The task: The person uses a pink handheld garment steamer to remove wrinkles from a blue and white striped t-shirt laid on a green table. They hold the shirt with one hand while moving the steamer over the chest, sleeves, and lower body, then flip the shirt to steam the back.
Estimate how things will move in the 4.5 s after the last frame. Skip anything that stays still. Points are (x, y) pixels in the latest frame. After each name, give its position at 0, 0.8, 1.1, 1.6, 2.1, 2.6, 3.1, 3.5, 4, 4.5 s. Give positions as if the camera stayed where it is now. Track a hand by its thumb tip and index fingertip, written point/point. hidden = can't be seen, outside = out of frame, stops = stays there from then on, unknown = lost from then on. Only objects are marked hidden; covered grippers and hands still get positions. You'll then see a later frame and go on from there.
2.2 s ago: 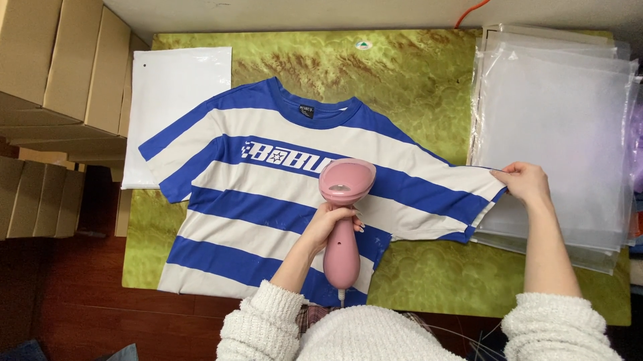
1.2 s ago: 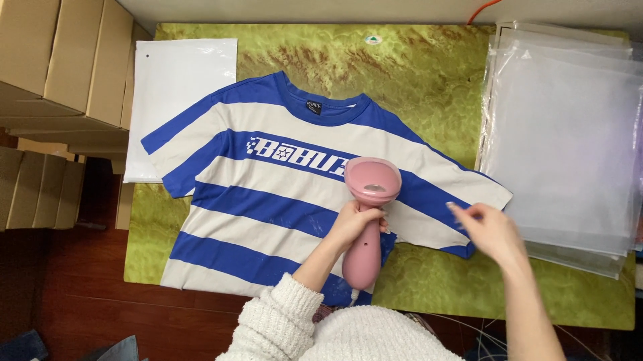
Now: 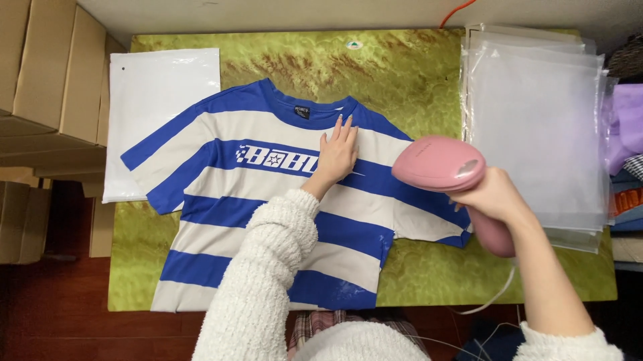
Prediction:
pink handheld garment steamer: (458, 183) (400, 144) (424, 157) (500, 200) (440, 181) (488, 192) (450, 199) (483, 206) (435, 208) (462, 229)
left hand: (354, 148)/(356, 128) (358, 133)/(368, 113) (362, 132)/(369, 112) (364, 129)/(369, 107) (367, 129)/(367, 104) (367, 129)/(367, 103) (365, 131)/(367, 104) (366, 130)/(367, 104) (365, 130)/(368, 105) (371, 136)/(371, 110)
right hand: (452, 198)/(451, 190) (394, 155)/(407, 153) (414, 168)/(425, 153) (498, 211)/(501, 218) (438, 193)/(443, 189) (480, 204)/(481, 199) (444, 214)/(449, 199) (472, 224)/(486, 212) (425, 223)/(434, 212) (450, 251)/(461, 232)

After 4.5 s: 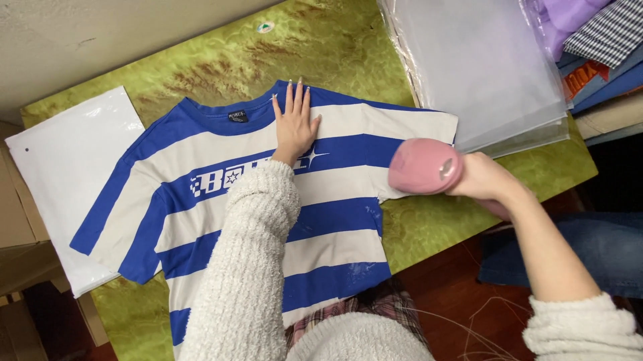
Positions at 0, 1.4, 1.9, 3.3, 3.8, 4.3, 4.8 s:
pink handheld garment steamer: (442, 173) (410, 181) (458, 179) (401, 160) (458, 164) (411, 148) (448, 145)
left hand: (320, 115)/(310, 89) (339, 140)/(327, 114) stops
right hand: (439, 200)/(442, 176) (412, 201)/(412, 182) (450, 197)/(449, 181) (395, 176)/(400, 158) (447, 183)/(459, 171) (405, 165)/(412, 157) (448, 158)/(450, 162)

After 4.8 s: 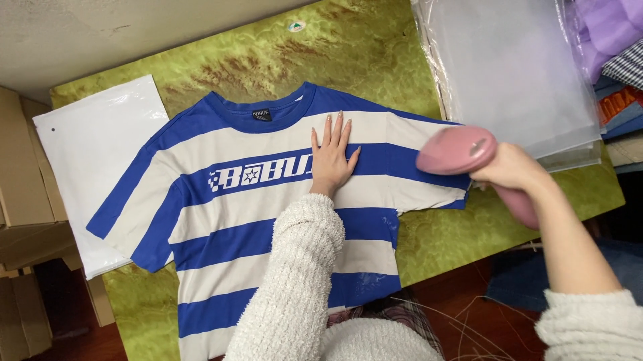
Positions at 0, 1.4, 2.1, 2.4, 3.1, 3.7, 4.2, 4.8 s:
pink handheld garment steamer: (475, 163) (455, 172) (451, 168) (475, 184) (448, 199) (437, 209) (485, 229) (448, 219)
left hand: (360, 148)/(350, 119) (343, 156)/(336, 128) (394, 163)/(389, 135) (386, 164)/(384, 136) (386, 163)/(384, 135) (384, 160)/(382, 132) (386, 158)/(382, 131) (390, 183)/(384, 156)
right hand: (474, 176)/(476, 180) (441, 184)/(447, 180) (440, 180)/(449, 173) (462, 196)/(469, 192) (439, 216)/(444, 205) (434, 228)/(438, 209) (476, 246)/(486, 231) (443, 239)/(446, 221)

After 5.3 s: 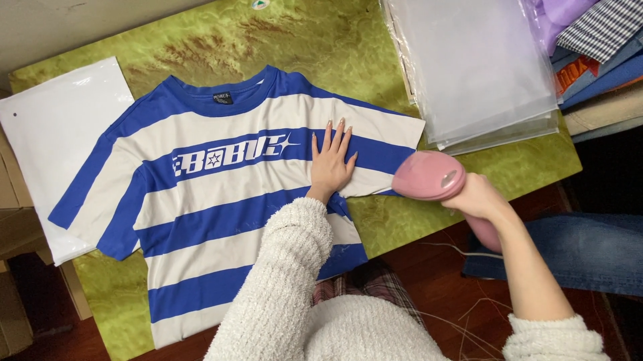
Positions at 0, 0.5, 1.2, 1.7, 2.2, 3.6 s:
pink handheld garment steamer: (446, 188) (425, 192) (401, 180) (451, 198) (419, 190) (345, 285)
left hand: (357, 153)/(352, 127) (356, 154)/(351, 127) (356, 154)/(350, 127) (357, 154)/(351, 127) (356, 154)/(351, 127) (371, 308)/(346, 286)
right hand: (433, 206)/(445, 191) (415, 212)/(423, 194) (394, 196)/(404, 182) (443, 212)/(453, 205) (405, 207)/(415, 196) (352, 317)/(334, 276)

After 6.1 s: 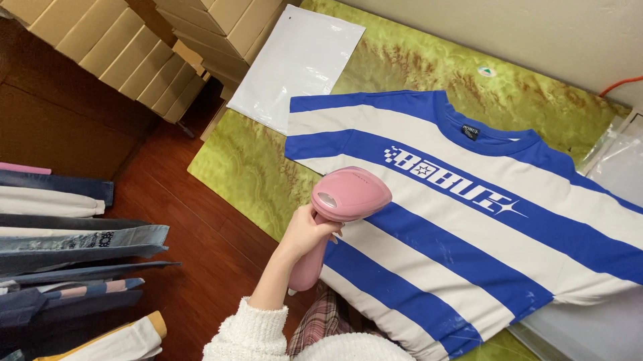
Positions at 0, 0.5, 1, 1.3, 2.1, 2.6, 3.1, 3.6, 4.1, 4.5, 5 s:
pink handheld garment steamer: (337, 213) (337, 213) (293, 200) (260, 181) (266, 187) (290, 190) (291, 187) (277, 184) (274, 151) (284, 146) (306, 137)
blue and white striped t-shirt: (427, 211) (427, 211) (421, 213) (406, 209) (439, 221) (451, 236) (443, 243) (437, 240) (448, 234) (449, 230) (449, 237)
left hand: (340, 227)/(338, 220) (338, 228)/(335, 222) (293, 212)/(292, 210) (258, 195)/(258, 194) (264, 199)/(260, 198) (288, 202)/(287, 203) (290, 200)/(285, 202) (278, 200)/(275, 196) (275, 161)/(270, 164) (284, 155)/(279, 157) (304, 146)/(303, 147)

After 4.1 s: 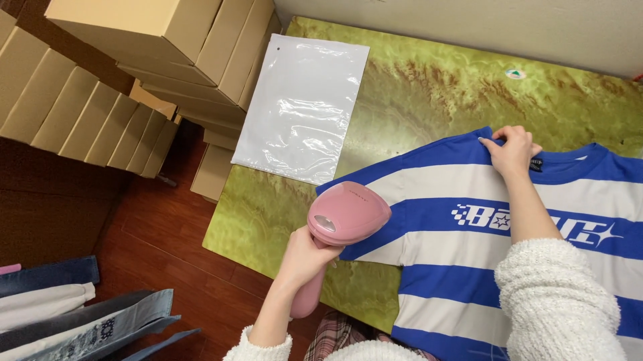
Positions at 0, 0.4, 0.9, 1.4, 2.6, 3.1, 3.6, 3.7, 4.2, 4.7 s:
pink handheld garment steamer: (336, 232) (344, 221) (374, 210) (470, 190) (382, 184) (434, 162) (366, 190) (352, 195) (396, 186) (320, 208)
left hand: (343, 246)/(336, 250) (350, 234)/(342, 236) (378, 223)/(372, 221) (471, 206)/(464, 196) (384, 198)/(377, 192) (446, 173)/(427, 167) (367, 204)/(362, 198) (352, 209)/(345, 202) (401, 196)/(393, 188) (323, 221)/(316, 214)
right hand: (480, 137)/(492, 141) (488, 135)/(507, 128) (499, 182)/(522, 164) (513, 181)/(537, 168) (511, 186)/(535, 171) (472, 152)/(475, 134) (473, 150)/(478, 131) (472, 150)/(477, 131) (442, 156)/(450, 137) (431, 162)/(440, 141)

